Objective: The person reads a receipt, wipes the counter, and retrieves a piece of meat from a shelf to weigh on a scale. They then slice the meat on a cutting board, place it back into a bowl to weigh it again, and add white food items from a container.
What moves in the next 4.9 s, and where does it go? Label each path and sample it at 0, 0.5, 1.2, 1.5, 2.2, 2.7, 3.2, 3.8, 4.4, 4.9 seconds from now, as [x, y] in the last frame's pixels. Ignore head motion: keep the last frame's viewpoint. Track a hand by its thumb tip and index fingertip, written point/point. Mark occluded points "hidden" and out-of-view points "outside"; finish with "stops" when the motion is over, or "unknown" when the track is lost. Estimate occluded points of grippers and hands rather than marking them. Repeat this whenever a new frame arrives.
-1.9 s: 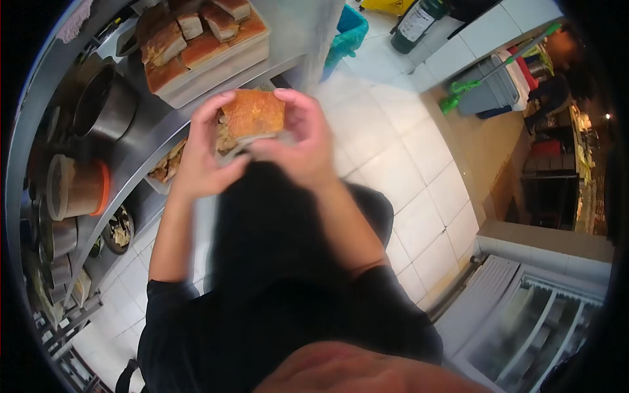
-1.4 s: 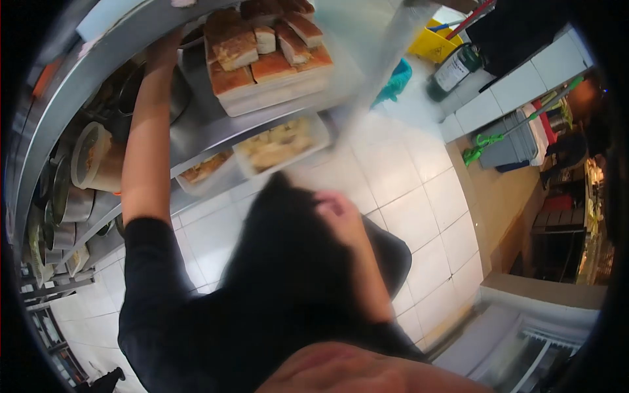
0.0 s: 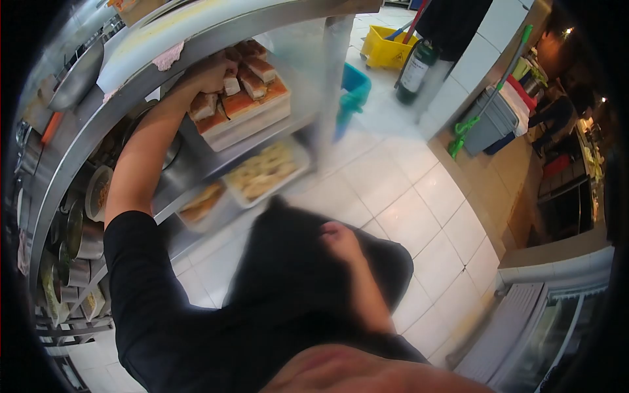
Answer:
small steel mixing bowl: hidden hidden [63, 63] [54, 87] hidden hidden hidden hidden hidden hidden
left hand: [219, 86]/[231, 70] [224, 66]/[241, 64] unknown
right hand: [324, 237]/[327, 226] [326, 236]/[327, 226] [77, 42]/[124, 20] [75, 78]/[89, 72] unknown

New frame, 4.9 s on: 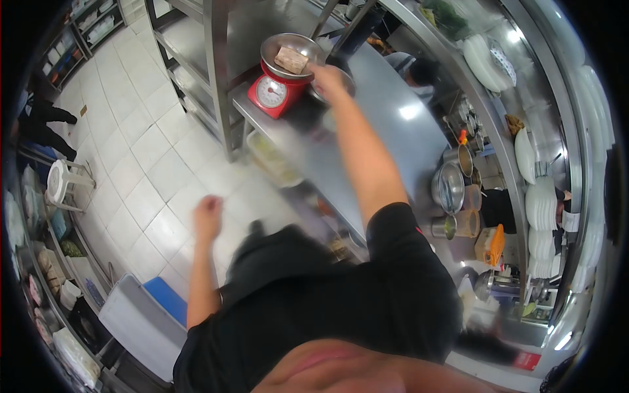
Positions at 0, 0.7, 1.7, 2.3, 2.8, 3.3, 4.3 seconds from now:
small roast pork belly piece: [291, 60] [380, 266] [458, 323] [455, 320] [456, 321] [456, 321] [455, 316]
small steel mixing bowl: [293, 56] [367, 253] [455, 288] stops
steel cleaver: [461, 309] [461, 309] [461, 309] [464, 311] [468, 315] [469, 321] [465, 319]
left hand: [218, 200]/[218, 201] [382, 277]/[383, 251] [454, 325]/[463, 318] [456, 319]/[457, 317] [456, 319]/[458, 316] [456, 319]/[458, 316] [454, 315]/[458, 309]
right hand: [311, 62]/[315, 77] [383, 276]/[381, 278] [455, 328]/[457, 327] [459, 327]/[460, 323] [464, 329]/[464, 327] [464, 335]/[464, 334] [460, 335]/[460, 333]

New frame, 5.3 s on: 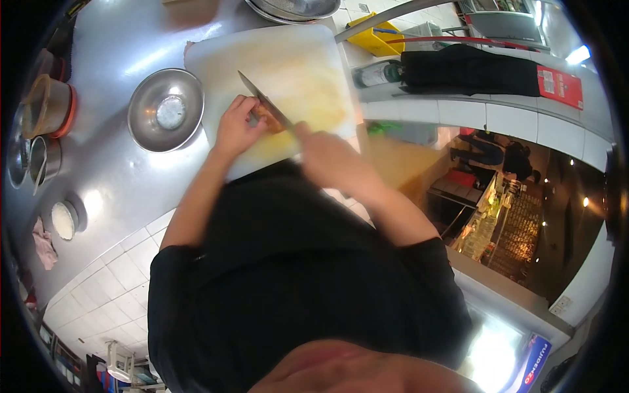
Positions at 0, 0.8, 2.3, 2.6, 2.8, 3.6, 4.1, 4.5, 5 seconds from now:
small roast pork belly piece: [268, 118] [266, 114] [277, 118] [267, 130] [179, 106] [146, 101] [98, 41] stops
pork belly slice: hidden hidden [287, 111] [287, 111] [285, 119] [131, 97] [85, 47] stops
small steel mixing bowl: [166, 110] [166, 110] [166, 110] [166, 110] [166, 110] [135, 93] [98, 38] stops
steel cleaver: [266, 102] [286, 114] [310, 72] [300, 73] [301, 81] stops
left hand: [262, 120]/[258, 105] [262, 120]/[257, 106] [283, 127]/[279, 102] [274, 139]/[263, 116] [202, 113]/[176, 92] [81, 172]/[73, 159] [46, 241]/[42, 239] unknown
right hand: [310, 150]/[310, 141] [329, 170]/[327, 160] [338, 110]/[334, 91] [323, 111]/[318, 93] [298, 125]/[287, 107] [155, 85]/[162, 83] [59, 260]/[57, 253] [56, 259]/[52, 250] [72, 266]/[78, 258]

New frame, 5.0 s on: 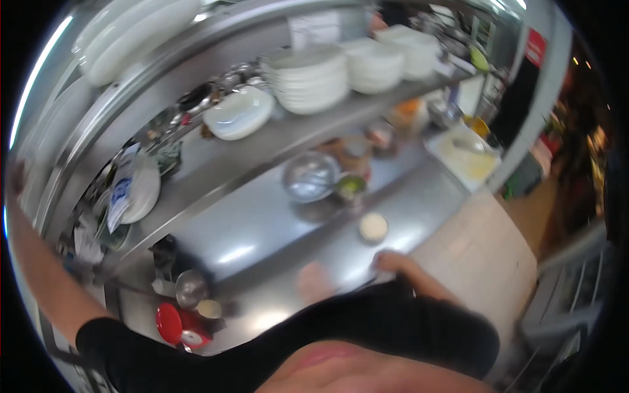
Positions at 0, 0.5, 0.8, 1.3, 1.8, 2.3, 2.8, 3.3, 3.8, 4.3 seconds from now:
pink cleaning cloth: [314, 282] [314, 282] [314, 282] [314, 282] [314, 282] [314, 282] [275, 278] [259, 254] [270, 277] [282, 298]
small metal bowl of rice: [372, 228] [374, 228] [373, 227] [361, 221] [376, 222] [381, 243] stops
round white plate: hidden hidden hidden [259, 310] [364, 242] [368, 238] stops
steel mixing bowl: [192, 288] [192, 288] [192, 288] [192, 288] [192, 288] [192, 288] [196, 288] [176, 288] [263, 308] outside
right hand: [369, 266]/[373, 264] [385, 230]/[386, 234] [383, 230]/[385, 233] [373, 221]/[375, 220] [386, 225]/[389, 222] [339, 278]/[334, 269] [273, 295]/[263, 289] [250, 268]/[241, 260] [289, 325]/[284, 324] outside

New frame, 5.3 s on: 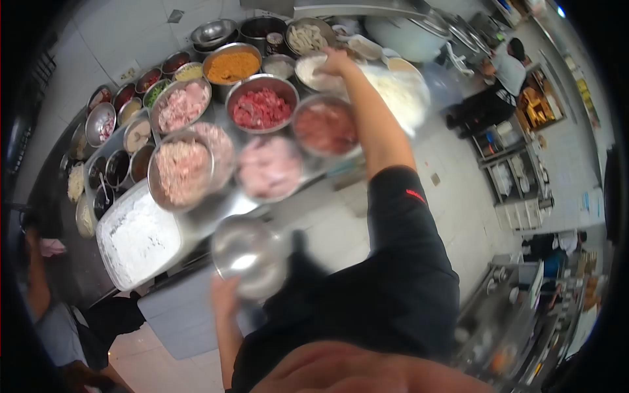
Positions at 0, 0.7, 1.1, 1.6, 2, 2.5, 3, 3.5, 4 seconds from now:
steel mixing bowl: [249, 256] [302, 87] [316, 69] [269, 146] [276, 370] outside outside stops
handful of white food pieces: [317, 72] [315, 51] [317, 33] [268, 156] [270, 358] outside outside outside hidden
left hand: [235, 282]/[227, 262] [280, 107]/[266, 100] [294, 87]/[281, 86] [260, 178]/[250, 167] [281, 362]/[267, 360] outside outside outside outside
right hand: [315, 75]/[323, 49] [320, 51]/[316, 44] [325, 41]/[317, 32] [275, 137]/[258, 143] [244, 361]/[239, 366] outside outside outside outside

